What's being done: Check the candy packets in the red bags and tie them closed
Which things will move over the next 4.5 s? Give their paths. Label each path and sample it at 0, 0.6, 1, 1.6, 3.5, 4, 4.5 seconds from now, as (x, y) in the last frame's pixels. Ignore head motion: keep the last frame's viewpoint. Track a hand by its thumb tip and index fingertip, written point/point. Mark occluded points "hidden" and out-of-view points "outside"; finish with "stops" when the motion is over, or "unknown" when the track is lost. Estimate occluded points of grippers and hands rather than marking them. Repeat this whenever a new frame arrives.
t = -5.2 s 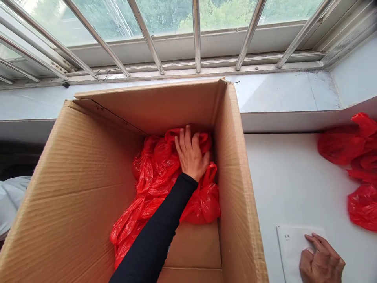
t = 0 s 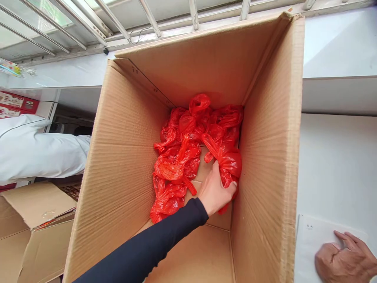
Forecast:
red plastic bag with long tail: (168, 200) (168, 200) (168, 200) (168, 200) (168, 200) (172, 200) (170, 158)
knotted red plastic bag: (176, 163) (195, 155) (205, 166) stops
knotted red plastic bag: (193, 126) (193, 126) (193, 126) (198, 120) (214, 122) stops
left hand: (231, 181)/(223, 162) (196, 162)/(198, 163) (204, 162)/(200, 146) (200, 126)/(192, 117) (192, 160)/(197, 159) (157, 212)/(162, 197) (150, 169)/(154, 159)

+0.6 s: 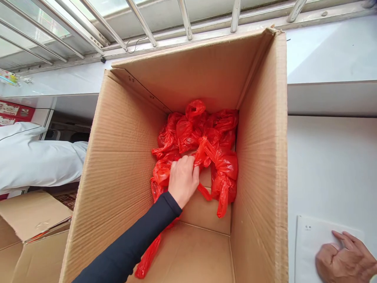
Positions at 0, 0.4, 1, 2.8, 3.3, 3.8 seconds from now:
red plastic bag with long tail: (159, 191) (159, 191) (159, 191) (159, 191) (170, 206) (163, 169)
knotted red plastic bag: (193, 160) (203, 171) stops
knotted red plastic bag: (190, 132) (190, 132) (195, 125) (210, 128) stops
left hand: (195, 166)/(197, 167) (202, 167)/(198, 151) (197, 131)/(189, 122) (190, 164)/(195, 164) (156, 219)/(161, 203) (148, 176)/(152, 166)

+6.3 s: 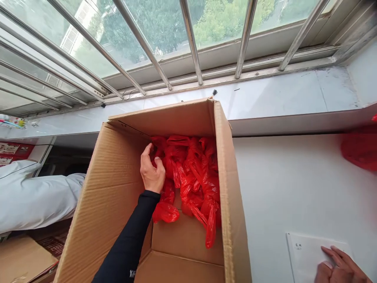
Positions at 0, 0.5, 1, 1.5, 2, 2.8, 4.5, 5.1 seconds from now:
red bag of candy packets: hidden outside outside outside outside outside outside (341, 235)

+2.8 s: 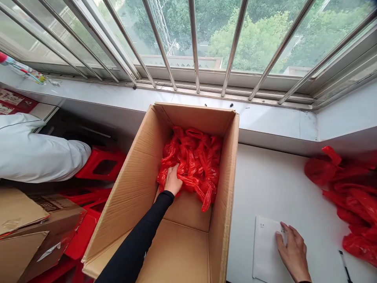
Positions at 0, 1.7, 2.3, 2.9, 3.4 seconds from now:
red bag of candy packets: (362, 204) (367, 200) (288, 221) (270, 213) (266, 220)
right hand: (279, 232)/(281, 224) outside (332, 230)/(325, 211) (307, 225)/(305, 224) (327, 271)/(323, 255)

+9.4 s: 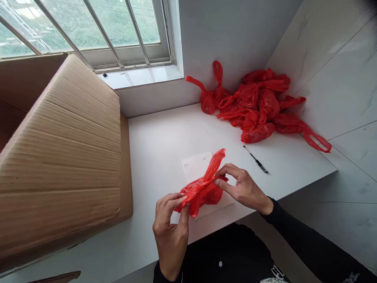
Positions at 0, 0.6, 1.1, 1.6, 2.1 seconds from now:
red bag of candy packets: (200, 194) (198, 198) (198, 203) (198, 208) (200, 207)
left hand: (186, 204)/(187, 202) (181, 202)/(172, 193) (182, 213)/(175, 205) (167, 214)/(161, 207) (177, 208)/(175, 206)
right hand: (215, 181)/(217, 183) (222, 179)/(221, 178) (234, 209)/(236, 206) (217, 204)/(212, 197) (215, 200)/(206, 195)

